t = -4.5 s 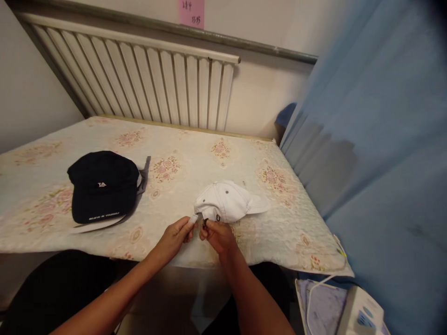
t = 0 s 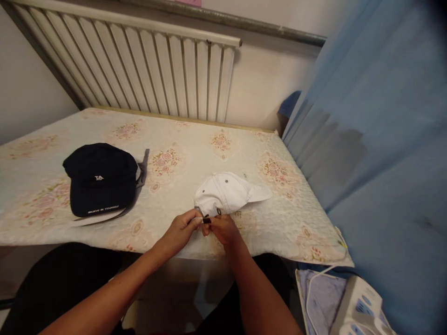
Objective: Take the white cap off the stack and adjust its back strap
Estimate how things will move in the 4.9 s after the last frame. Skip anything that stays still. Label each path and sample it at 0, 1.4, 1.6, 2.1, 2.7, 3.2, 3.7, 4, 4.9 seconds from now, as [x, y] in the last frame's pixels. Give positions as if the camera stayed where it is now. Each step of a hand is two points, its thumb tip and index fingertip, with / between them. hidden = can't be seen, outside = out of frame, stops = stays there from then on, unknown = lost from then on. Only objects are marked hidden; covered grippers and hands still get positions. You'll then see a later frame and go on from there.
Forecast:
right hand: [206, 217]/[206, 228] [204, 218]/[205, 228] [204, 218]/[204, 226] [206, 217]/[206, 225] [205, 217]/[207, 229] [203, 218]/[203, 226] [201, 222]/[202, 226] [200, 223]/[202, 221] [201, 223]/[200, 228]

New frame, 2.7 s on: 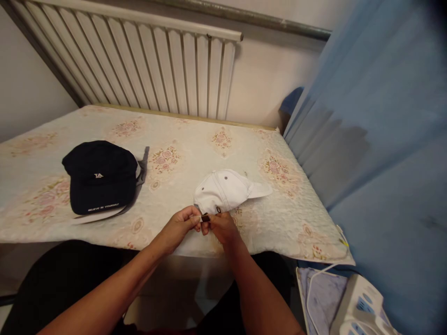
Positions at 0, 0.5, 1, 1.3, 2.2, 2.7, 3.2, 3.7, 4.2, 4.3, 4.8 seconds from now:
right hand: [206, 215]/[207, 227] [203, 215]/[204, 224] [201, 220]/[202, 223] [200, 221]/[202, 219] [202, 221]/[201, 226] unknown

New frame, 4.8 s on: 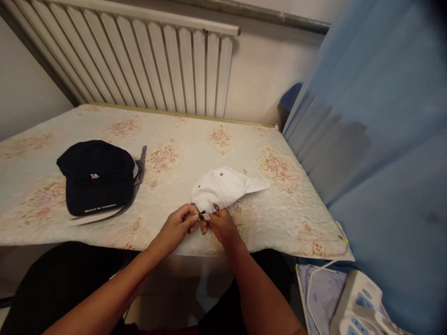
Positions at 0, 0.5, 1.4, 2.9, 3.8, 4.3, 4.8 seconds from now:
white baseball cap: [221, 188] [220, 187] [216, 187] [212, 188] stops
right hand: [203, 214]/[203, 223] [203, 212]/[203, 223] [205, 216]/[202, 222] [211, 209]/[213, 205] [207, 212]/[207, 214] [207, 213]/[205, 216] [203, 215]/[204, 216]

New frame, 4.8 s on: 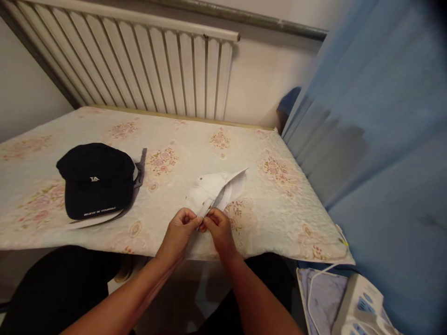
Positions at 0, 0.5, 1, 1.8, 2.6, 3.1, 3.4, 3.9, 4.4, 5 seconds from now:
white baseball cap: [213, 194] [207, 197] [201, 202] [195, 206] [196, 206] [196, 206] [194, 206] [193, 209] stops
left hand: [202, 217]/[196, 221] [198, 223]/[190, 223] [190, 230]/[187, 224] [188, 235]/[183, 232] [191, 231]/[186, 226] [189, 231]/[184, 231] [185, 228]/[180, 229] [182, 230]/[178, 234] [182, 236]/[179, 242] [184, 239]/[184, 239]
right hand: [204, 219]/[204, 219] [201, 217]/[203, 226] [195, 222]/[198, 227] [193, 223]/[194, 226] [189, 224]/[194, 215] [186, 228]/[190, 217] [191, 229]/[190, 219] [188, 231]/[188, 219] [190, 229]/[192, 218] [188, 233]/[190, 220]

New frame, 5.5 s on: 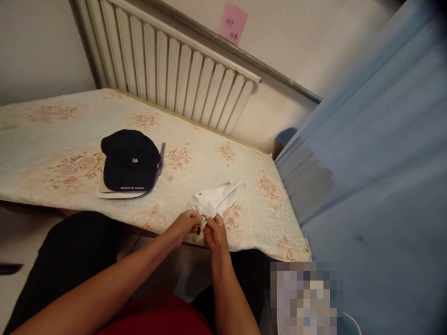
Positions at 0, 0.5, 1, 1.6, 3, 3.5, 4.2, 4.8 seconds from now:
white baseball cap: [212, 201] [212, 201] [212, 200] [211, 200] [212, 201] [212, 195] [216, 187] [229, 192]
left hand: [205, 218]/[199, 221] [204, 218]/[198, 224] [202, 220]/[197, 224] [203, 219]/[197, 225] [193, 223]/[190, 222] [192, 211]/[192, 210] [196, 201]/[191, 182] [209, 203]/[204, 183]
right hand: [207, 218]/[209, 209] [208, 217]/[209, 209] [206, 218]/[207, 210] [207, 216]/[208, 223] [200, 218]/[197, 219] [208, 202]/[206, 198] [225, 193]/[224, 185] [209, 202]/[217, 187]

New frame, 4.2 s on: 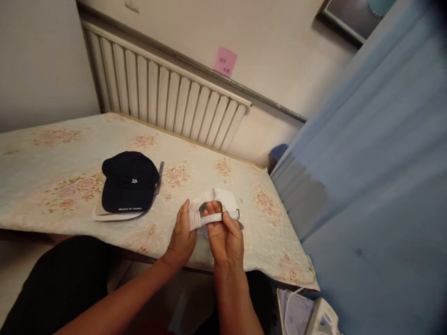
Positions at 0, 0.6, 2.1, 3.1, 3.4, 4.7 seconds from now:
white baseball cap: [215, 206] [227, 210] [234, 222] [232, 226] [233, 230] [221, 221]
left hand: [195, 220]/[190, 201] [208, 222]/[203, 201] [203, 227]/[211, 212] [197, 235]/[202, 222] [199, 240]/[205, 226] [190, 226]/[196, 236]
right hand: [224, 211]/[223, 204] [208, 222]/[216, 206] [231, 218]/[234, 208] [228, 226]/[229, 216] unknown

